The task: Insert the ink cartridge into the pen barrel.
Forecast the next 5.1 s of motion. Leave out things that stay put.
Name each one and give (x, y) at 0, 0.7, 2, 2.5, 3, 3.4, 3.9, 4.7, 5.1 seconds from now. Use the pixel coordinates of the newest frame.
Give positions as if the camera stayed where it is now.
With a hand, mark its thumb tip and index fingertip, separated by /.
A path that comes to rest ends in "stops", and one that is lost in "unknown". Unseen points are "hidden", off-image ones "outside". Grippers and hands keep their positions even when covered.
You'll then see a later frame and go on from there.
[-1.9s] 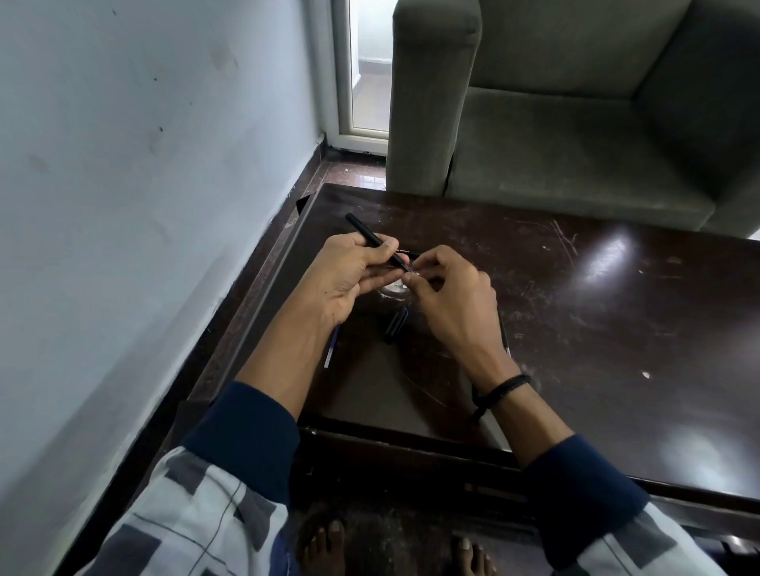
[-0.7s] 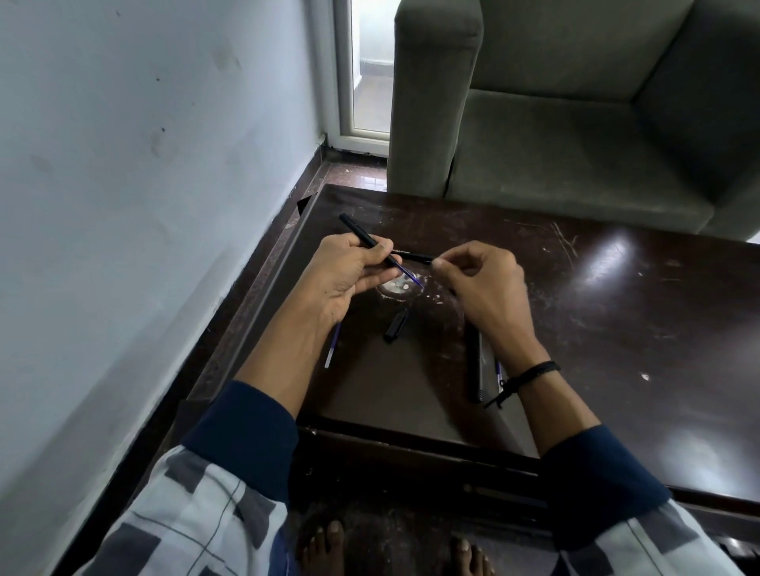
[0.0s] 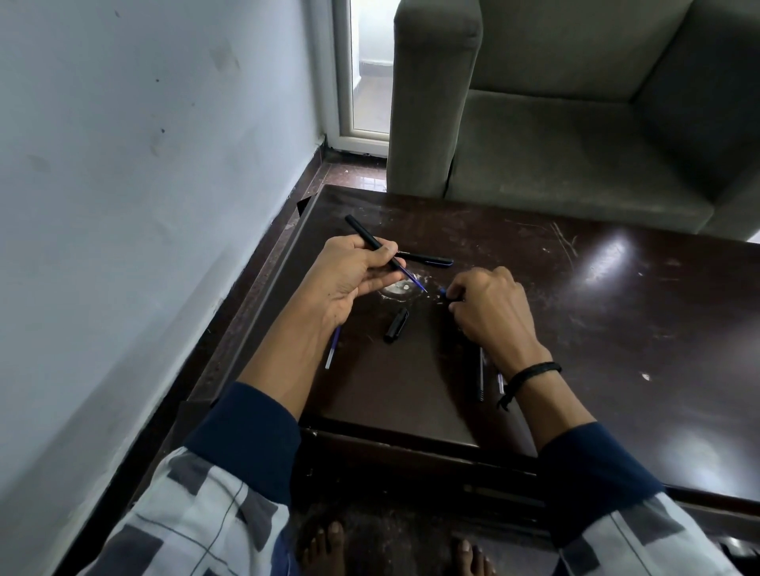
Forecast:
black pen barrel: (372, 240) (353, 233) (376, 244) stops
blue ink cartridge: (414, 280) (399, 266) hidden hidden hidden hidden hidden hidden hidden
black pen grip with blue tip: (445, 295) (429, 281) (412, 276) (409, 270) (409, 268) (411, 269) (416, 272) stops
left hand: (393, 252)/(394, 251) (375, 240)/(377, 240) (399, 254)/(398, 252) (398, 247)/(397, 250) stops
right hand: (459, 302)/(454, 292) (436, 280)/(425, 275) (422, 276)/(413, 268) (420, 275)/(414, 266) (419, 271)/(417, 265) (419, 272)/(416, 265) (412, 281)/(418, 272) stops

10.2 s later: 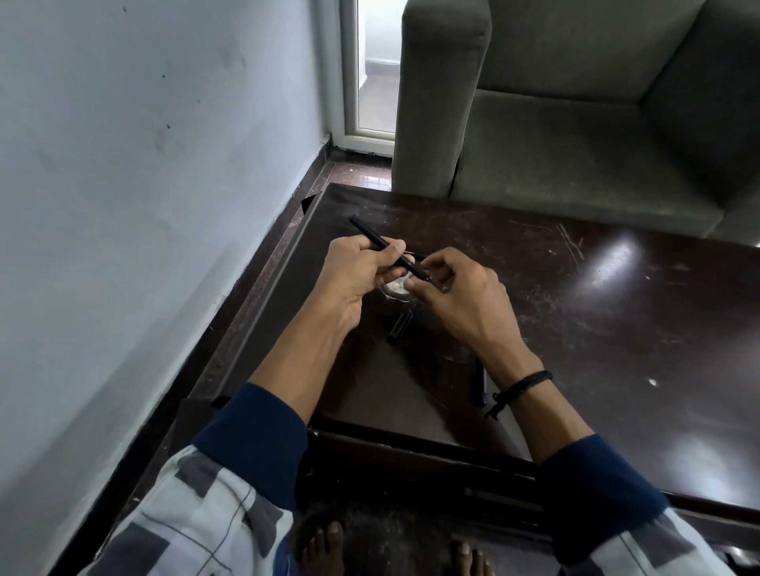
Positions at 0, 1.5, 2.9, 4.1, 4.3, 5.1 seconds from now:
right hand: (408, 276)/(421, 268) (419, 274)/(423, 277) (417, 278)/(424, 287) stops

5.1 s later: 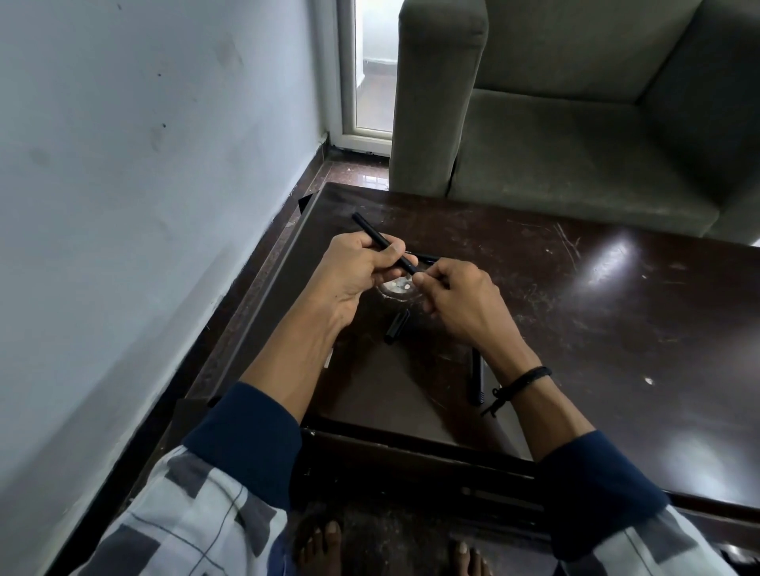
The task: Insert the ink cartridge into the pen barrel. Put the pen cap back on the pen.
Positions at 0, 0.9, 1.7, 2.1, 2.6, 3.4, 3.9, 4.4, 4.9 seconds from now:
black pen barrel: (381, 241) (347, 227) (365, 236) (378, 244) (384, 250) (392, 255) (407, 255) (408, 256) (410, 261)
black pen grip with blue tip: (412, 270) (393, 252) hidden hidden hidden hidden hidden hidden hidden
black pen cap: (397, 325) (399, 328) (423, 276) (421, 271) (427, 273) (434, 273) (445, 271) stops
left hand: (398, 250)/(403, 248) (364, 225)/(366, 224) (380, 235)/(385, 235) (398, 248)/(400, 247) (403, 255)/(405, 254) (408, 254)/(411, 255) (415, 278)/(419, 281) (412, 262)/(417, 269) (390, 250)/(395, 249)
right hand: (416, 271)/(419, 290) (409, 331)/(395, 317) (419, 283)/(427, 272) (423, 278)/(424, 266) (433, 279)/(430, 273) (436, 277)/(435, 269) (448, 275)/(449, 264) (447, 276)/(447, 265) (452, 271)/(450, 262)

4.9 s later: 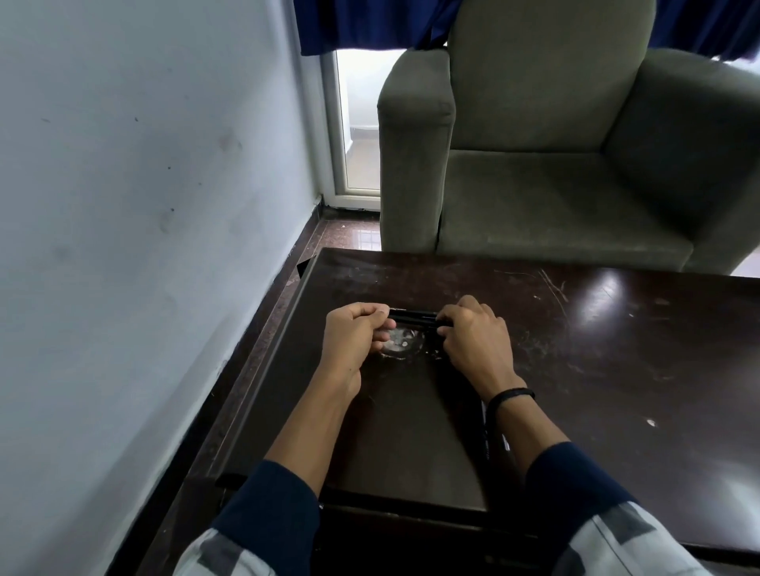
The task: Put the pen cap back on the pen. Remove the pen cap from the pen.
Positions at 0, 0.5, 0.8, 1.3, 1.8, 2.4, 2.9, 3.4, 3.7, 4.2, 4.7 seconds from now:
black pen with white lettering: (484, 428) (484, 428) (484, 428) (484, 428) (472, 419) (423, 350) (425, 343) (430, 338) (426, 343) (458, 352) (451, 354)
black pen cap with blue end: hidden hidden (474, 362) hidden hidden (404, 335) (407, 328) (407, 323) (389, 316) (410, 364) (418, 375)
left hand: (383, 311)/(388, 310) (378, 310)/(382, 307) (380, 310)/(384, 309) (382, 311)/(387, 310) (390, 317)/(396, 315) (399, 324)/(399, 319) (416, 335)/(413, 323) (415, 329)/(413, 315) (390, 313)/(384, 300) (418, 366)/(413, 348) (423, 337)/(419, 338)
right hand: (445, 325)/(442, 316) (447, 322)/(444, 309) (468, 321)/(467, 317) (472, 369)/(462, 365) (435, 368)/(437, 361) (410, 349)/(412, 339) (421, 339)/(407, 333) (420, 336)/(400, 318) (416, 340)/(404, 334) (440, 323)/(433, 322) (443, 321)/(435, 320)

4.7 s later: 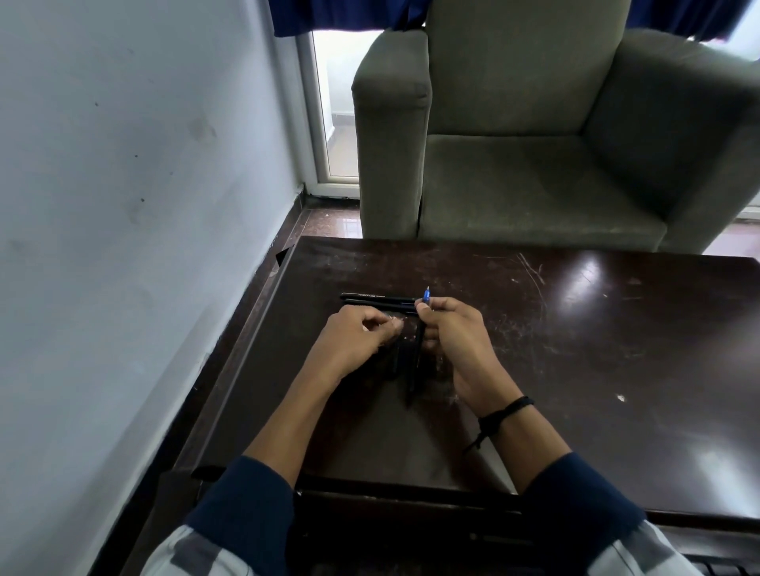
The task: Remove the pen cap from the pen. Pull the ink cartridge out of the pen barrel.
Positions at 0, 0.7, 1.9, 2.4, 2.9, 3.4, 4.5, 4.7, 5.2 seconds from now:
black pen with white lettering: (419, 338) (372, 298) (361, 303) stops
left hand: (401, 323)/(397, 324) (370, 293)/(365, 281) (377, 296)/(377, 300) stops
right hand: (420, 306)/(413, 306) (407, 318)/(403, 316) (395, 317)/(399, 304) (396, 312)/(400, 308) (399, 307)/(401, 305) (401, 302)/(401, 305) (399, 317)/(398, 319) (398, 306)/(400, 308) (400, 302)/(401, 307)

